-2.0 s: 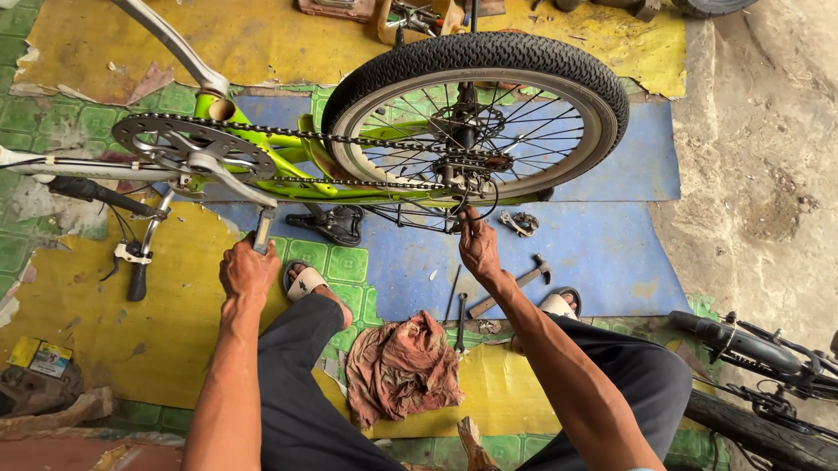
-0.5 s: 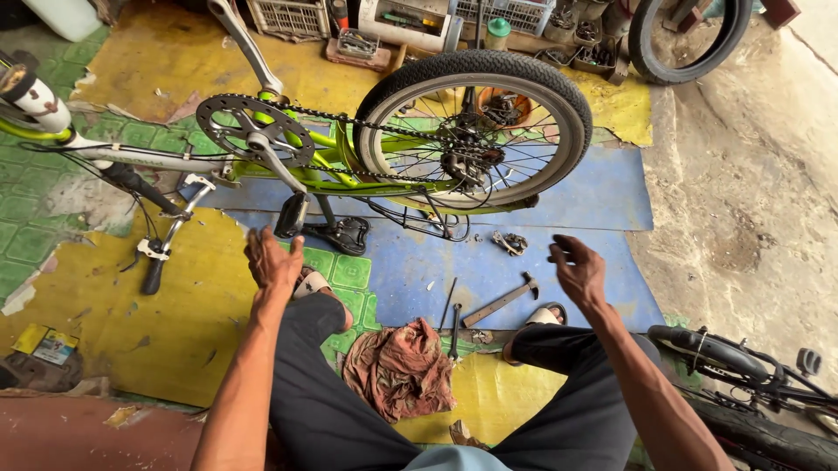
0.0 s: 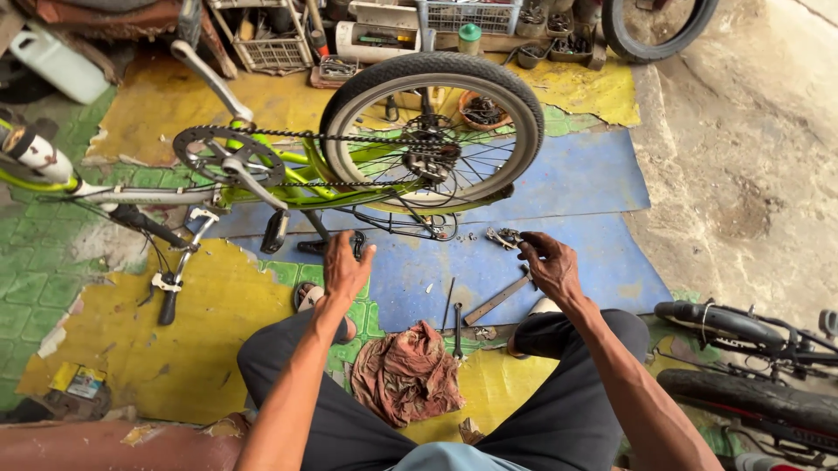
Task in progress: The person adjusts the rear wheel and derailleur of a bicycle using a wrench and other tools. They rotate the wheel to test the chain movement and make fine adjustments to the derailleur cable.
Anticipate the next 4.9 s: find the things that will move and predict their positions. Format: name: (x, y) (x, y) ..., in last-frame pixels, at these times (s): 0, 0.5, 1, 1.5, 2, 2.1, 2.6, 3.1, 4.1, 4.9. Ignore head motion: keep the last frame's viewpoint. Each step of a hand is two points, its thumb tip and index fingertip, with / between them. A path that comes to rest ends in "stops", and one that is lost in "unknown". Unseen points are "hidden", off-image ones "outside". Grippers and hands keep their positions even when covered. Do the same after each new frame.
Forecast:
small metal wrench: (513, 241) (522, 246) (514, 247) (513, 245) (466, 210) (457, 202) (450, 182) (439, 190) hidden hidden
left hand: (375, 243)/(351, 227) (516, 322)/(512, 317) outside (524, 326)/(524, 330) (429, 202)/(419, 206) (429, 188)/(420, 194) (426, 175)/(418, 200) (424, 178)/(418, 200) (426, 178)/(418, 203) (437, 176)/(425, 191)
right hand: (523, 245)/(522, 235) (532, 259)/(531, 250) (520, 259)/(519, 251) (524, 259)/(523, 250) (472, 218)/(472, 206) (462, 209)/(462, 198) (442, 196)/(448, 189) (436, 197)/(449, 194) (428, 196)/(447, 193) (436, 198)/(449, 194)

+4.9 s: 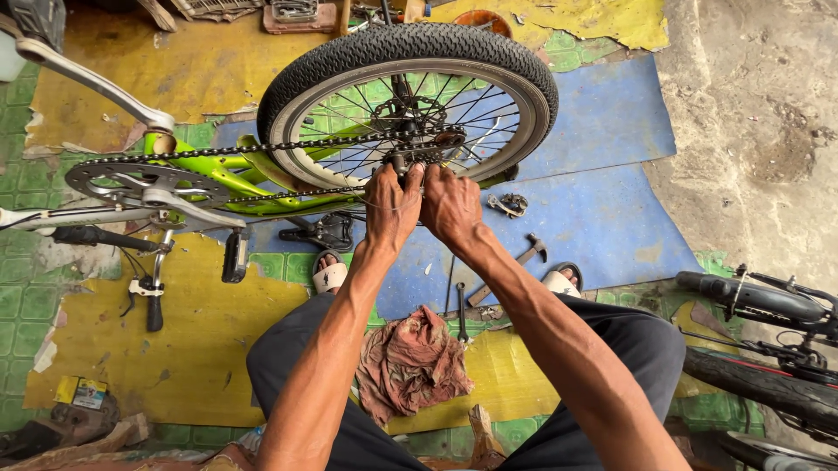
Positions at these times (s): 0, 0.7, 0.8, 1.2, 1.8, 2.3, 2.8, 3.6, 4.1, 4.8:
small metal wrench: hidden (439, 189) (434, 186) (444, 178) (436, 179) (426, 175) (438, 176) (441, 179) (429, 192) (521, 250)
left hand: (419, 165)/(407, 181) (417, 179)/(400, 182) (420, 183)/(402, 182) (422, 179)/(404, 182) (420, 178)/(395, 185) (417, 177)/(402, 178) (428, 178)/(409, 175) (415, 195)/(402, 188) (415, 184)/(423, 194) (404, 210)/(407, 209)
right hand: (421, 189)/(436, 182) (437, 192)/(441, 183) (435, 194)/(437, 180) (443, 185)/(447, 169) (432, 176)/(433, 176) (422, 178)/(424, 187) (433, 185)/(433, 197) (440, 183)/(441, 193) (424, 192)/(426, 198) (516, 231)/(512, 239)

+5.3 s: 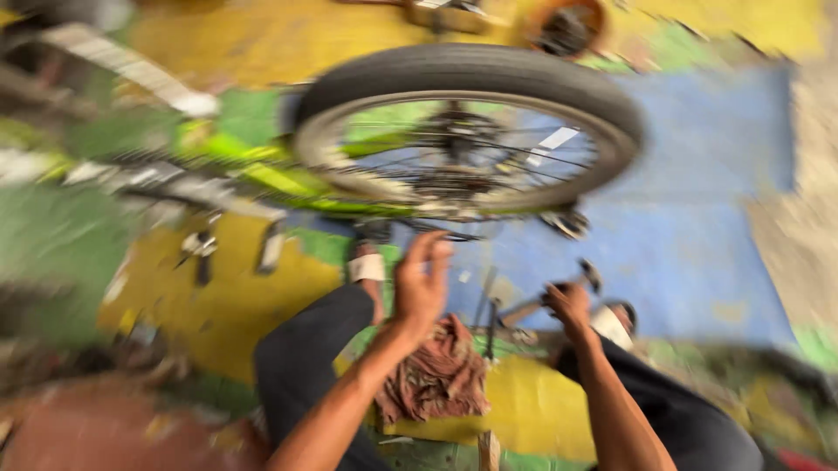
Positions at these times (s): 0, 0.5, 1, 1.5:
left hand: (444, 245)/(444, 235) (442, 274)/(436, 252) (426, 278)/(418, 256) (416, 291)/(419, 278)
right hand: (541, 275)/(537, 284) (530, 274)/(529, 275) (518, 266)/(519, 264) (511, 245)/(510, 233)

